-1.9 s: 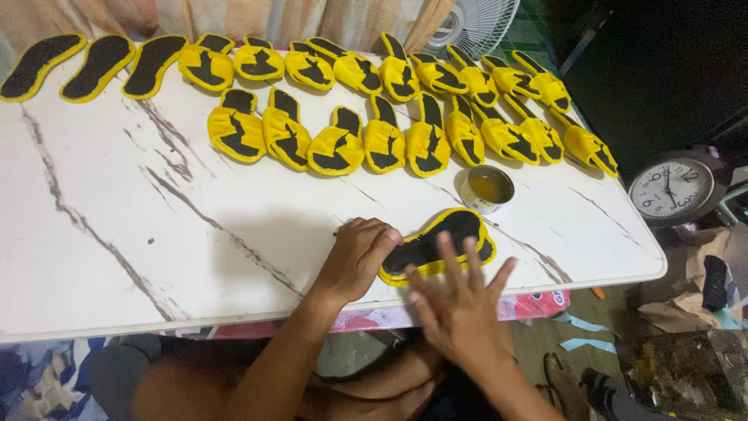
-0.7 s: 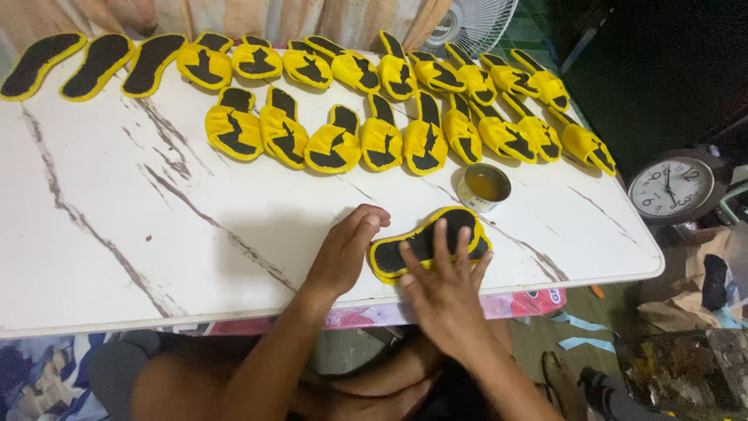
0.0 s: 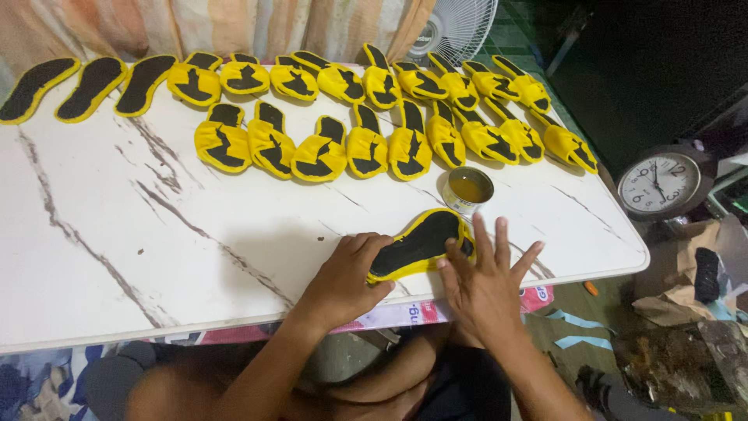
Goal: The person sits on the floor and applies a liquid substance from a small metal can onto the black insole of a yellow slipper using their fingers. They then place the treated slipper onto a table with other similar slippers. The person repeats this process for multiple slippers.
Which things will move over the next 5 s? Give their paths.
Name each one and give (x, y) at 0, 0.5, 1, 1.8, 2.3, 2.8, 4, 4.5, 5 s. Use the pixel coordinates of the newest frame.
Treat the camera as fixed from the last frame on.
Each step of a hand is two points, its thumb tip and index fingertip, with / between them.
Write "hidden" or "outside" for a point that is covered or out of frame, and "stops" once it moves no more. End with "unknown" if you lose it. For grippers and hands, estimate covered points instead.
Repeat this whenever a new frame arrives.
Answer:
black insole with yellow edging: (418, 243) (363, 209) (34, 192) outside outside stops
black insole with yellow edging: (425, 264) (425, 264) (425, 264) (425, 264) (425, 264) (425, 264) (419, 243) stops
left hand: (390, 287)/(389, 238) (333, 266)/(315, 212) (36, 242)/outside outside (110, 167)/(81, 136) (356, 246)/(347, 232) (382, 282)/(381, 245) stops
right hand: (442, 267)/(447, 248) (385, 253)/(379, 223) (90, 217)/(63, 175) (24, 176)/outside (125, 181)/(105, 119) (387, 229)/(397, 168) (455, 264)/(482, 205) (469, 212)/(493, 185) (433, 201)/(448, 186)

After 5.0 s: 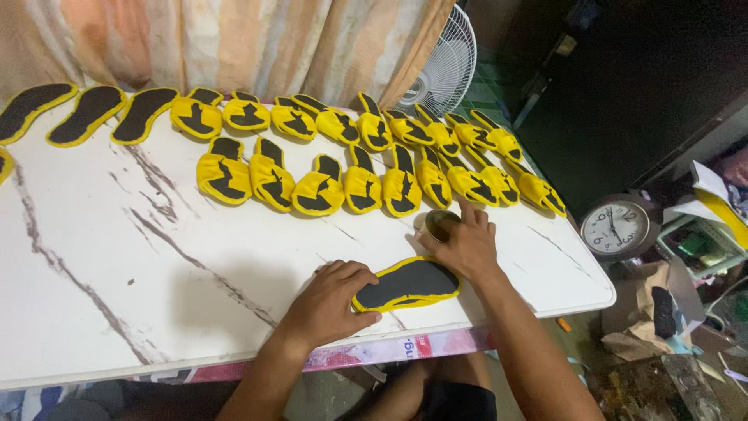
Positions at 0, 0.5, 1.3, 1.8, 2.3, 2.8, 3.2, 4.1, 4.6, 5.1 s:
right hand: (421, 240)/(435, 226) (474, 191)/(457, 213) (666, 75)/(672, 7) (458, 279)/(458, 234) (437, 299)/(435, 281) (455, 270)/(453, 264) (479, 289)/(459, 257) (444, 287)/(434, 274) (424, 293)/(449, 264) (409, 290)/(409, 258)

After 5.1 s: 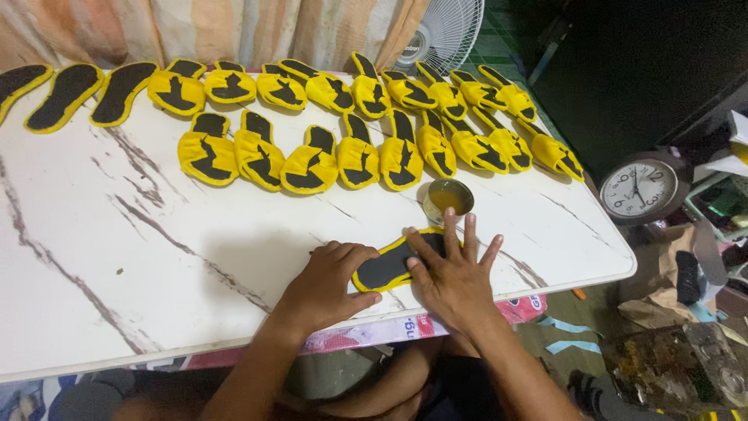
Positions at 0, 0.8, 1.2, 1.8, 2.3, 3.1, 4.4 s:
left hand: (376, 301)/(375, 257) (375, 294)/(368, 246) (344, 270)/(353, 234) (326, 259)/(336, 227) (326, 260)/(335, 224) (327, 253)/(336, 227) (366, 283)/(356, 238)
right hand: (409, 264)/(409, 230) (410, 270)/(414, 236) (387, 275)/(381, 243) (370, 294)/(362, 276) (361, 293)/(365, 247) (375, 293)/(363, 285) (443, 272)/(455, 232)

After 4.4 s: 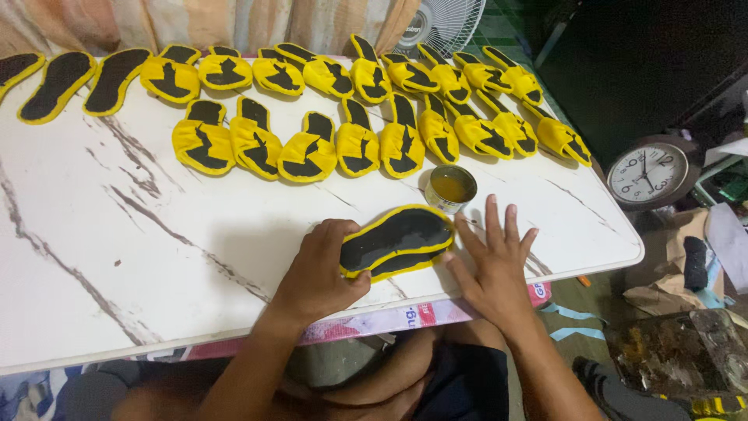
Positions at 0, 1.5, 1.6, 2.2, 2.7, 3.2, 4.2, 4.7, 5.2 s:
left hand: (365, 273)/(354, 227) (364, 277)/(358, 235) (364, 278)/(359, 235) (369, 280)/(361, 235) (374, 275)/(366, 233) (373, 264)/(370, 250) (359, 243)/(367, 248) stops
right hand: (444, 260)/(456, 219) (431, 265)/(450, 221) (432, 271)/(449, 229) (429, 262)/(449, 223) (442, 261)/(441, 235) (402, 283)/(406, 249) (399, 285)/(400, 251) (368, 310)/(368, 273) (383, 283)/(392, 249)

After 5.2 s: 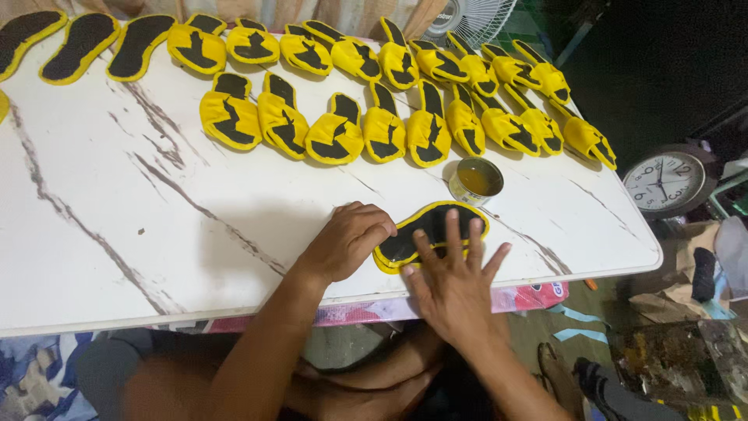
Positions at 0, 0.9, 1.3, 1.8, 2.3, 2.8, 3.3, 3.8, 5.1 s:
black insole with yellow edging: (430, 232) (430, 233) (427, 235) (426, 232) (428, 237) (416, 244) (415, 241) (350, 210) (19, 131)
left hand: (383, 228)/(388, 235) (382, 228)/(386, 237) (378, 223)/(381, 223) (372, 215)/(377, 209) (406, 276)/(399, 219) (392, 285)/(384, 228) (391, 284)/(381, 225) (326, 263)/(296, 211) (56, 174)/outside
right hand: (405, 272)/(415, 239) (426, 275)/(430, 249) (402, 269)/(422, 228) (393, 286)/(380, 265) (485, 252)/(496, 214) (436, 245)/(457, 217) (438, 252)/(424, 246) (386, 248)/(379, 208) (77, 136)/(53, 92)

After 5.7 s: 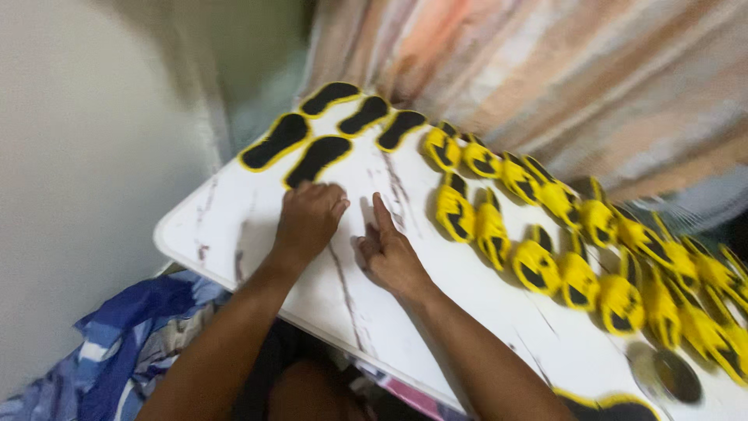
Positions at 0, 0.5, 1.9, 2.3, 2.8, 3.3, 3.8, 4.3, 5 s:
black insole with yellow edging: (602, 408) (602, 408) (607, 410) (605, 409) (608, 409) (607, 417) (609, 419) stops
left hand: (349, 206)/(342, 197) (526, 359)/(521, 342) outside/(576, 395) outside/(576, 393) (569, 419)/(582, 392) outside/(575, 399) outside/(576, 402) outside/(571, 399) outside/(573, 402)
right hand: (362, 242)/(380, 195) (571, 392)/(610, 341) (732, 369)/(686, 370) outside outside outside/(655, 412) outside outside/(655, 419) outside/(630, 400)

